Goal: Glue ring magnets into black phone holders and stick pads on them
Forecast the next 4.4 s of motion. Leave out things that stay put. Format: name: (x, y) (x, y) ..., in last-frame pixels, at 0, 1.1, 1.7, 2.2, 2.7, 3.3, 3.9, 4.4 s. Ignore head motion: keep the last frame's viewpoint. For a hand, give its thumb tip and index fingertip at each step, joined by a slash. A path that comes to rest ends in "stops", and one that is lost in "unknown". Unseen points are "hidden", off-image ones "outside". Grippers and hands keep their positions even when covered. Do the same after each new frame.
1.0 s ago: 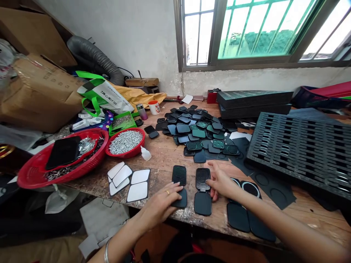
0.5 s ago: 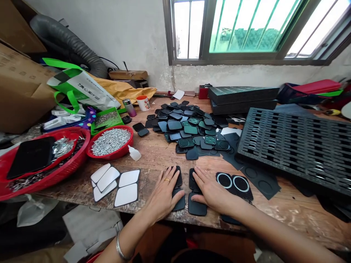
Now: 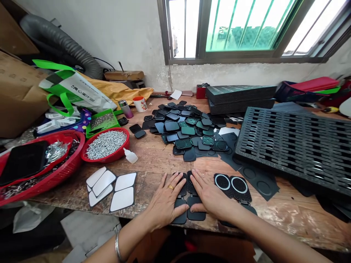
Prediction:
small white glue bottle: (131, 156) (168, 164) (183, 176) (181, 177) (176, 184) (176, 189) (182, 182) (184, 181)
left hand: (185, 205)/(188, 180) (161, 164)/(163, 161) (156, 174)/(156, 168) (109, 185)/(113, 185) (148, 186)/(152, 183) (149, 194)/(149, 197) (125, 198)/(127, 193) (127, 202)/(127, 199)
right hand: (192, 211)/(190, 177) (176, 185)/(177, 170) (182, 180)/(183, 179) (180, 182)/(180, 181) (174, 188)/(175, 187) (175, 193)/(175, 194) (182, 185)/(182, 187) (184, 184)/(184, 186)

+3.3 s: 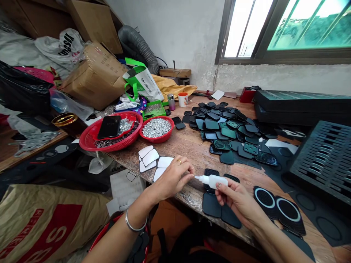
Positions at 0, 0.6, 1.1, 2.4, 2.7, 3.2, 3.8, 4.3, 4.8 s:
small white glue bottle: (216, 181) (222, 177) (224, 176) (229, 161) (225, 161) (228, 163) (216, 164) (240, 161) (250, 168)
left hand: (193, 175)/(194, 178) (167, 172)/(168, 170) (167, 176)/(166, 175) (201, 184)/(203, 176) (214, 203)/(214, 191) (214, 203)/(214, 190) (214, 203)/(214, 191) (215, 202)/(216, 190) (239, 218)/(241, 202)
right hand: (216, 184)/(213, 184) (223, 179)/(221, 181) (225, 179)/(223, 181) (228, 160)/(229, 163) (223, 159)/(225, 162) (225, 164)/(229, 167) (214, 165)/(216, 168) (238, 158)/(238, 162) (247, 165)/(249, 168)

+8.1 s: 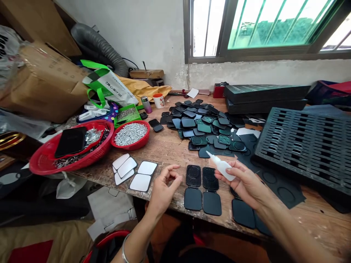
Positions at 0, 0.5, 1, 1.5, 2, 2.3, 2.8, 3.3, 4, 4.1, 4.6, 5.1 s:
small white glue bottle: (223, 167) (170, 145) (163, 143) stops
silver ring magnet: hidden hidden hidden (216, 171) (211, 173) stops
left hand: (183, 177)/(182, 169) (175, 148)/(173, 148) (164, 146)/(157, 138) (215, 208)/(213, 186) (212, 206)/(212, 187) (211, 206)/(212, 187) (210, 198)/(212, 187) (190, 188)/(190, 177) (190, 196)/(190, 180) (190, 196)/(190, 180) (189, 194)/(190, 180) (194, 182)/(197, 186)
right hand: (226, 167)/(228, 167) (245, 153)/(241, 151) (278, 145)/(278, 148) (219, 163)/(220, 165) (215, 167)/(213, 171) (217, 168)/(212, 170) (280, 144)/(275, 146) (275, 144)/(275, 146) (198, 164)/(199, 165) (197, 165)/(197, 166) (203, 169)/(201, 172) (207, 182)/(202, 183)

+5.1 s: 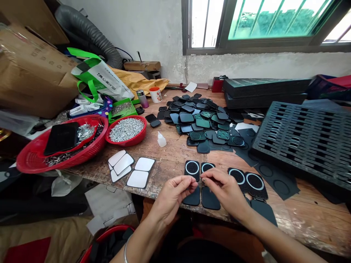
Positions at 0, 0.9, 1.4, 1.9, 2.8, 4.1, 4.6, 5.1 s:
dark pad with embossed circle: (266, 170) (266, 170) (266, 170) (266, 168) (206, 158) (196, 173) (195, 190) (178, 190)
dark pad with embossed circle: (281, 187) (281, 187) (281, 187) (282, 186) (205, 180) (165, 192) (168, 200) (131, 191)
white pad backing sheet: hidden hidden hidden hidden (209, 170) (201, 166) (195, 176) (169, 174)
left hand: (192, 179)/(196, 182) (205, 175)/(222, 176) (184, 171)/(188, 170) (196, 177)/(197, 175) (204, 178)/(204, 173) (187, 175)/(190, 173) (192, 181)/(195, 181) (158, 170)/(157, 182)
right hand: (206, 178)/(201, 180) (255, 192)/(255, 196) unknown

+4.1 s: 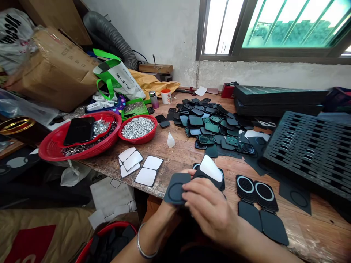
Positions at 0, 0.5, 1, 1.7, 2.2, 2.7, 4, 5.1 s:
black folding phone holder: (200, 185) (200, 185) (200, 185) (200, 186) (188, 185) (189, 194) (196, 200) (197, 199)
silver ring magnet: (197, 167) (197, 167) (197, 167) (200, 171) (189, 168) (197, 177) hidden hidden
dark pad with embossed circle: (207, 175) (205, 193) (182, 193) (217, 167) (230, 168) (219, 179) (209, 188) (210, 187)
dark pad with embossed circle: (177, 190) (178, 200) (141, 186) (185, 212) (176, 194) (168, 187) (174, 196) (175, 195)
white pad backing sheet: (211, 169) (203, 179) (179, 173) (137, 162) stops
left hand: (198, 177)/(200, 174) (202, 182)/(205, 183) (169, 168)/(168, 179) (202, 198)/(206, 184) (186, 187)/(181, 162) (192, 184)/(195, 176) (201, 199)/(205, 181) (201, 198)/(207, 181)
right hand: (197, 202)/(185, 194) (208, 180)/(203, 181) (207, 196)/(201, 197) (227, 167)/(231, 164) (234, 168)/(238, 175) (223, 176)/(225, 180) (213, 184)/(217, 187) (213, 184)/(218, 188)

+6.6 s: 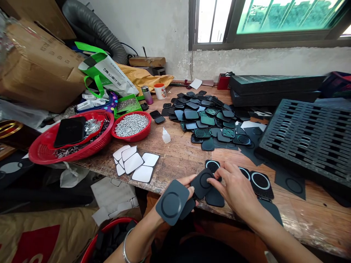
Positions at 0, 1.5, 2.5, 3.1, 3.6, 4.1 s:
black folding phone holder: (214, 188) (214, 188) (214, 188) (216, 184) (191, 181) (196, 195)
silver ring magnet: (213, 167) (213, 167) (213, 167) (213, 168) (198, 167) hidden
dark pad with embossed circle: (172, 203) (119, 214) (200, 188) (244, 162) (223, 174) (210, 183)
left hand: (199, 188)/(200, 175) (139, 203)/(136, 205) unknown
right hand: (211, 178)/(219, 181) (209, 186)/(210, 186) (202, 228)/(188, 221) (255, 167)/(259, 165) (233, 168)/(234, 174) (218, 175)/(219, 179)

